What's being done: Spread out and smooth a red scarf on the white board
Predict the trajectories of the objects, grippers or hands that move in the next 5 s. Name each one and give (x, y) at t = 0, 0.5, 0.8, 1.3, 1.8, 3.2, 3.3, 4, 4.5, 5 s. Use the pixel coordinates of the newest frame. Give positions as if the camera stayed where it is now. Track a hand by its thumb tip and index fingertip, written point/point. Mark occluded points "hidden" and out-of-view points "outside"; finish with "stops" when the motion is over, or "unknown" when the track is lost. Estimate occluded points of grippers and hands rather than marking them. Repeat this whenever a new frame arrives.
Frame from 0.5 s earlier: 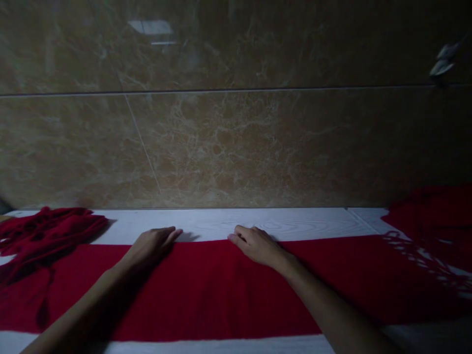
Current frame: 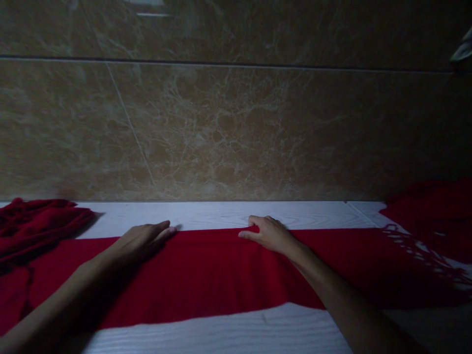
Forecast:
red fringed scarf: (214, 272) (215, 273) (218, 278) (224, 280) (222, 280) (221, 273) (220, 272) (210, 279) (222, 282) (210, 289)
left hand: (175, 231)/(166, 240) (188, 272)/(199, 239) (190, 284)/(202, 244) (203, 294)/(215, 248) (216, 232)/(215, 235) (218, 241)/(216, 229) (215, 255)/(219, 236) (179, 286)/(189, 246) (172, 291)/(182, 250) (129, 271)/(141, 234)
right hand: (239, 236)/(250, 233) (245, 283)/(235, 248) (251, 299)/(238, 249) (251, 296)/(240, 243) (231, 233)/(232, 231) (227, 244)/(226, 231) (230, 260)/(222, 247) (242, 290)/(235, 245) (295, 292)/(279, 250) (261, 296)/(254, 245)

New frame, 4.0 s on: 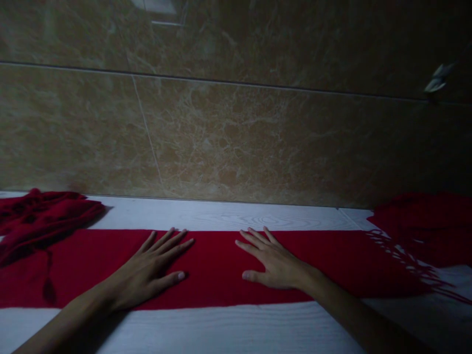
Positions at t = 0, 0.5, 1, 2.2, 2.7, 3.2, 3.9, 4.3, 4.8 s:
red fringed scarf: (212, 268) (222, 271) (213, 274) (240, 277) (238, 277) (240, 276) (222, 274) (218, 279) (205, 275)
left hand: (184, 273)/(194, 239) (177, 277)/(187, 242) (141, 257)/(151, 226) outside/(10, 259) unknown
right hand: (240, 277)/(235, 240) (285, 282)/(274, 247) (256, 280)/(252, 239) (207, 268)/(209, 240) (218, 288)/(209, 244) (208, 299)/(202, 252) (191, 263)/(174, 258) (172, 329)/(167, 261) (167, 300)/(171, 254)

